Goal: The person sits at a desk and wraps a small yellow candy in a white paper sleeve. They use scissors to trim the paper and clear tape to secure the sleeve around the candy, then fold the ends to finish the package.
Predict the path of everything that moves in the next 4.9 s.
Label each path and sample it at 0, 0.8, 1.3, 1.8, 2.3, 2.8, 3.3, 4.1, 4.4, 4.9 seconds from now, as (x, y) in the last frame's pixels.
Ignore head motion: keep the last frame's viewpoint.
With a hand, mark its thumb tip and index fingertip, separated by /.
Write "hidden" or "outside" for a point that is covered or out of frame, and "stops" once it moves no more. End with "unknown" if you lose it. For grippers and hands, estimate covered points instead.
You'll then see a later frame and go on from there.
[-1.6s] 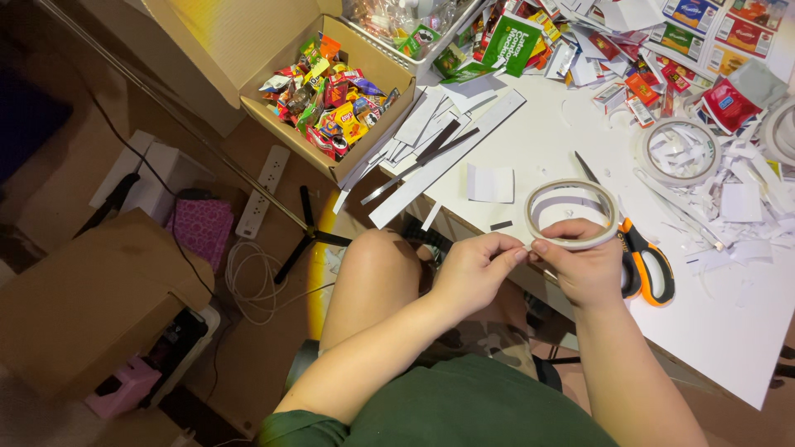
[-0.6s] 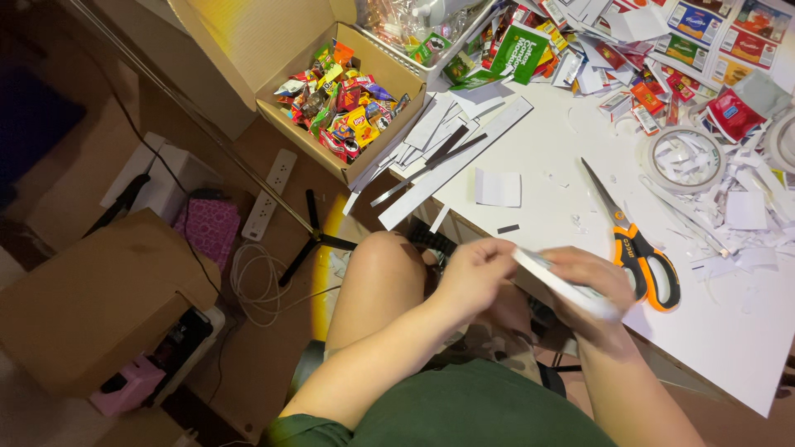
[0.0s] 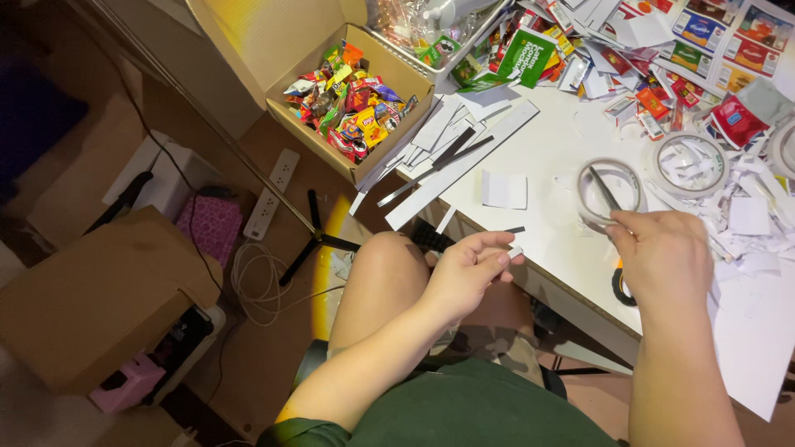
small white paper wrapper with yellow-green print: (504, 190) (504, 190) (504, 192) (516, 237) (485, 227) (455, 228) (452, 226) (457, 238) stops
short black strip with white backing: (514, 253) (521, 253) (514, 232) (563, 223) (488, 224) (451, 227) (449, 226) (455, 234) (453, 234) hidden
left hand: (506, 256)/(514, 242) (508, 256)/(513, 253) (506, 220)/(501, 202) (508, 225)/(512, 223) (470, 224)/(471, 219) (440, 226)/(448, 231) (438, 226)/(446, 232) (451, 234)/(453, 240) (447, 232)/(453, 235) (443, 239)/(450, 238)
right hand: (617, 227)/(618, 214) (545, 240)/(530, 251) (537, 243)/(532, 240) (580, 223)/(579, 224) (502, 214)/(497, 215) (462, 217)/(464, 220) (460, 217)/(462, 217) (461, 228)/(480, 205) (456, 238)/(455, 227) (459, 235)/(461, 233)

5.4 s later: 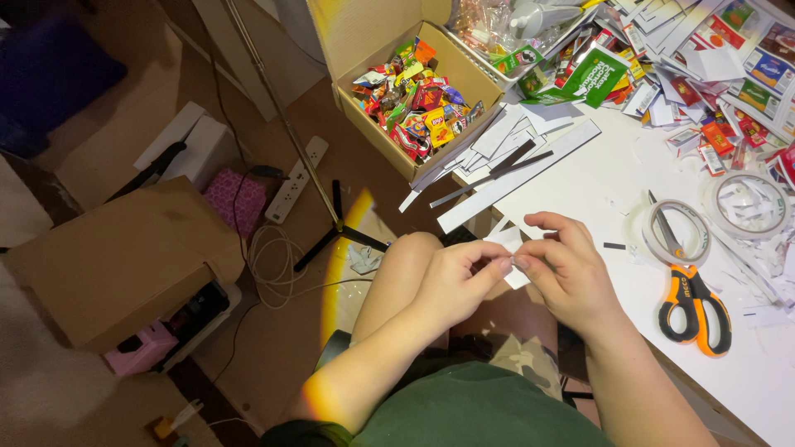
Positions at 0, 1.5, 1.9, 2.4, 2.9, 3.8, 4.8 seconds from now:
small white paper wrapper with yellow-green print: (509, 256) (514, 255) (511, 256) (513, 256) (515, 258) (526, 254) (524, 265)
left hand: (508, 260)/(513, 254) (513, 260)/(520, 257) (511, 261)/(517, 258) (514, 266)/(520, 262) (520, 271)/(522, 264) (518, 262)/(519, 261) (515, 284)/(506, 228)
right hand: (520, 258)/(522, 257) (523, 260)/(522, 262) (523, 262)/(521, 264) (526, 260)/(524, 264) (528, 262)/(526, 265) (589, 251)/(574, 248) (534, 265)/(538, 267)

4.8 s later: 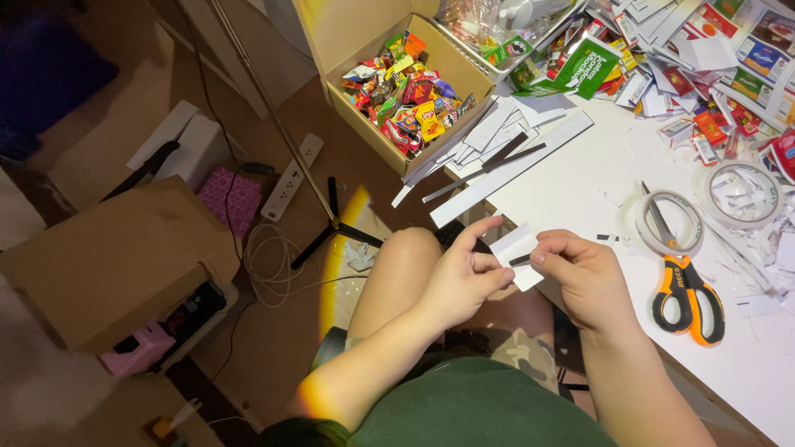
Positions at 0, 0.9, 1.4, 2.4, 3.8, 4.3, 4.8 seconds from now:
small white paper wrapper with yellow-green print: (518, 257) (521, 258) (516, 259) (517, 267) (503, 238) (504, 243) (506, 248)
short black strip with white backing: (520, 260) (522, 260) (518, 256) hidden (505, 238) (501, 245) (489, 240)
left hand: (508, 276)/(499, 221) (511, 277)/(507, 234) (506, 264)/(502, 231) (510, 269)/(508, 271) (491, 257)/(496, 259) (500, 269)/(503, 268) (504, 273)/(501, 276)
right hand: (528, 257)/(532, 259) (532, 256)/(535, 254) (538, 254)/(559, 221) (515, 266)/(537, 229) (520, 275)/(526, 272) (508, 273)/(508, 268) (516, 274)/(510, 272)

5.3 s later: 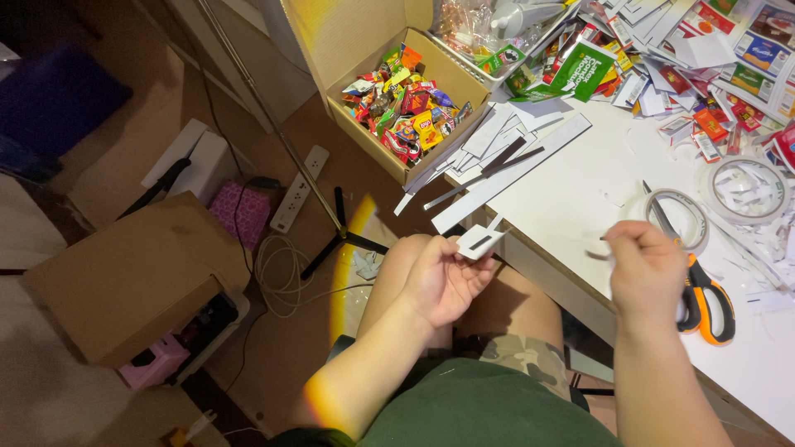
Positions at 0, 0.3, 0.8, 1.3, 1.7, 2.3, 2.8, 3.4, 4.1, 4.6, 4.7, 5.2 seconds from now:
small white paper wrapper with yellow-green print: (479, 242) (483, 247) (510, 255) (521, 249) (521, 248) (515, 255) (513, 254) (508, 249) (506, 251) (503, 245) (505, 246) (515, 251)
short black strip with white backing: (479, 242) (491, 249) (513, 262) hidden hidden hidden hidden hidden hidden hidden hidden hidden
left hand: (460, 246)/(486, 242) (469, 250)/(492, 250) (489, 252)/(494, 257) (511, 273)/(510, 254) (510, 271)/(508, 251) (499, 252)/(501, 257) (499, 259)/(501, 252) (501, 266)/(503, 259) (499, 270)/(503, 262) (479, 251)/(479, 249) (480, 251)/(480, 249) (498, 257)/(495, 257)
right hand: (614, 237)/(609, 233) (611, 225)/(632, 195) (520, 279)/(517, 275) (518, 264)/(518, 260) (515, 262)/(516, 258) (510, 266)/(513, 259) (518, 273)/(525, 252) (510, 266)/(510, 261) (509, 268)/(510, 265) (601, 242)/(597, 236) (642, 219)/(632, 233) (513, 274)/(545, 222)

